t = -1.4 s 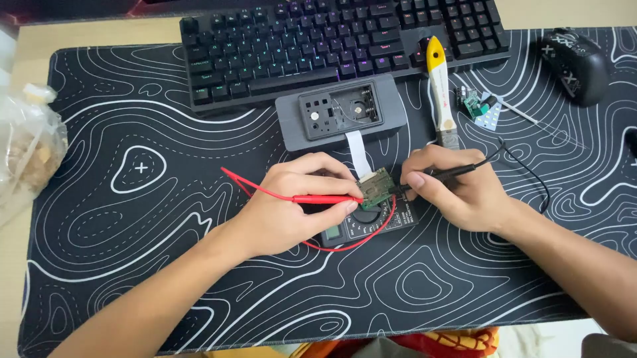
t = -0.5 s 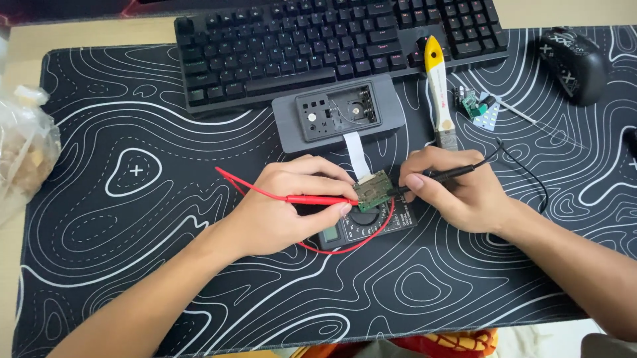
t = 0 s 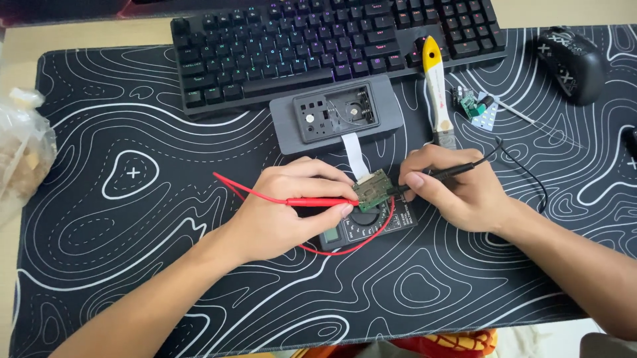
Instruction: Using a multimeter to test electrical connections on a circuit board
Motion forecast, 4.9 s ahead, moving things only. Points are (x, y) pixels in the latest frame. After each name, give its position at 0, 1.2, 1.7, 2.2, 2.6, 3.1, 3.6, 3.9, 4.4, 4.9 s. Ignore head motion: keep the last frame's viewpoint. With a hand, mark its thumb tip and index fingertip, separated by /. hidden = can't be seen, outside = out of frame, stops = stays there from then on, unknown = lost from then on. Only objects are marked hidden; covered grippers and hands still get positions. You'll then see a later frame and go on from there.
right hand: (410, 171)/(396, 183) (410, 170)/(396, 182) (410, 169)/(398, 182) (412, 168)/(399, 180) (408, 164)/(396, 174) (407, 163)/(395, 173) (410, 168)/(398, 175) (410, 169)/(398, 176) (399, 181)/(392, 176) (400, 179)/(397, 174)

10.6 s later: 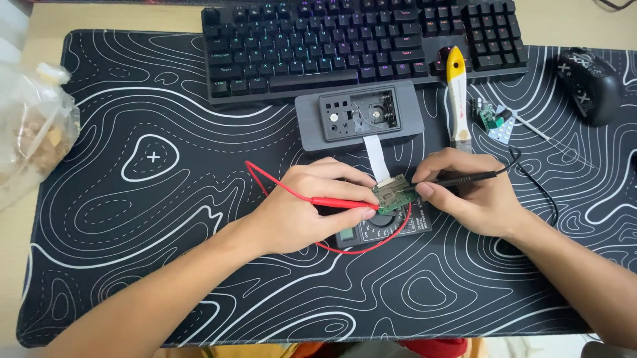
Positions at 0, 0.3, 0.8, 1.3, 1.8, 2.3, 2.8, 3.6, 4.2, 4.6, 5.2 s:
red multimeter probe: (344, 204) (344, 203) (344, 204) (341, 203) (341, 202) (324, 183) (327, 189) (330, 195) (326, 192) (338, 199) (345, 202)
black multimeter probe: (455, 181) (455, 181) (454, 181) (456, 181) (461, 191) (436, 182) (454, 178) (433, 197) (422, 200) (423, 199) (442, 184)
green circuit board with ribbon cable: (394, 194) (394, 194) (394, 194) (394, 194) (395, 194) (390, 194) (395, 194) (390, 197) (381, 196) (385, 195) (394, 192)
left hand: (368, 213)/(379, 206) (370, 212)/(378, 205) (368, 213)/(378, 206) (370, 211)/(376, 203) (371, 209)/(377, 204) (357, 194)/(361, 185) (359, 201)/(365, 194) (362, 205)/(367, 198) (360, 202)/(361, 198) (366, 204)/(372, 196) (370, 205)/(377, 198)
right hand: (420, 186)/(416, 181) (420, 186)/(416, 183) (419, 186)/(415, 181) (420, 185)/(418, 182) (422, 192)/(417, 185) (404, 207)/(398, 179) (414, 214)/(418, 186) (396, 252)/(405, 197) (390, 244)/(397, 196) (390, 244)/(396, 196) (429, 187)/(410, 161)

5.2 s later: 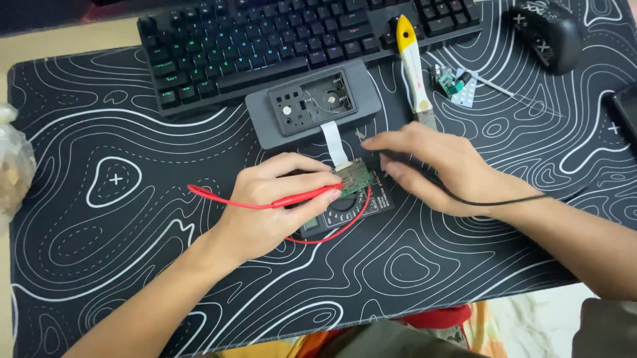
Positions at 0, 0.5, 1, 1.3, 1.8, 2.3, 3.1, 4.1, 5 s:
black multimeter probe: (403, 160) (408, 172) (404, 166) (411, 168) (405, 169) (410, 166) (406, 178) (373, 126) (373, 126)
left hand: (333, 193)/(339, 185) (333, 193)/(339, 185) (332, 195)/(337, 184) (337, 192)/(343, 185) (336, 194)/(340, 185) (339, 195)/(345, 187) (341, 193)/(347, 184) (342, 185)/(349, 174) (343, 191)/(347, 185)
right hand: (391, 165)/(367, 143) (377, 186)/(362, 175) (370, 181)/(362, 173) (373, 182)/(368, 177) (373, 183)/(362, 174) (380, 179)/(369, 169) (376, 184)/(360, 171) (397, 288)/(381, 288) (513, 277)/(493, 275)

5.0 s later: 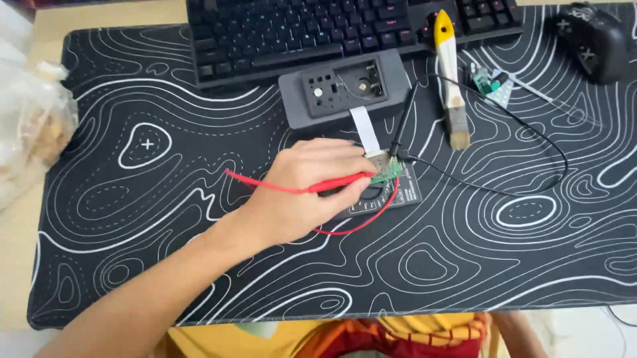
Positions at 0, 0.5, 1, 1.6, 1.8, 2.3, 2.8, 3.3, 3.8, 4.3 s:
black multimeter probe: (403, 119) (403, 119) (403, 119) (393, 113) (412, 104) (438, 130) (431, 148) (432, 147) (426, 158) (437, 153)

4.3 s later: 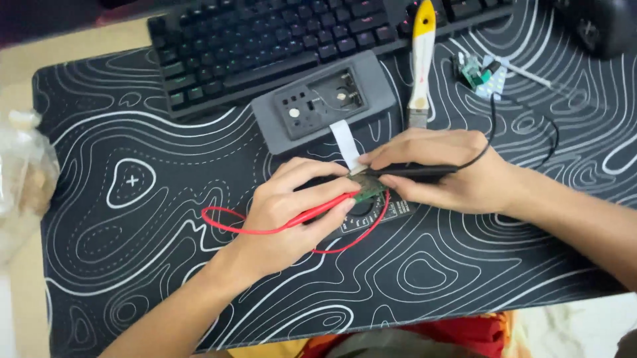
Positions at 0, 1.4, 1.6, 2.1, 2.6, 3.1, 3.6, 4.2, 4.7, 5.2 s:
black multimeter probe: (412, 172) (435, 117) (434, 117) (440, 114) (446, 105) (447, 140) (433, 165) (429, 165) stops
right hand: (385, 189)/(370, 166) (418, 131)/(411, 113) (419, 131)/(410, 113) (424, 129)/(414, 110) (419, 125)/(410, 97) (419, 145)/(403, 121) (394, 181)/(380, 168) stops

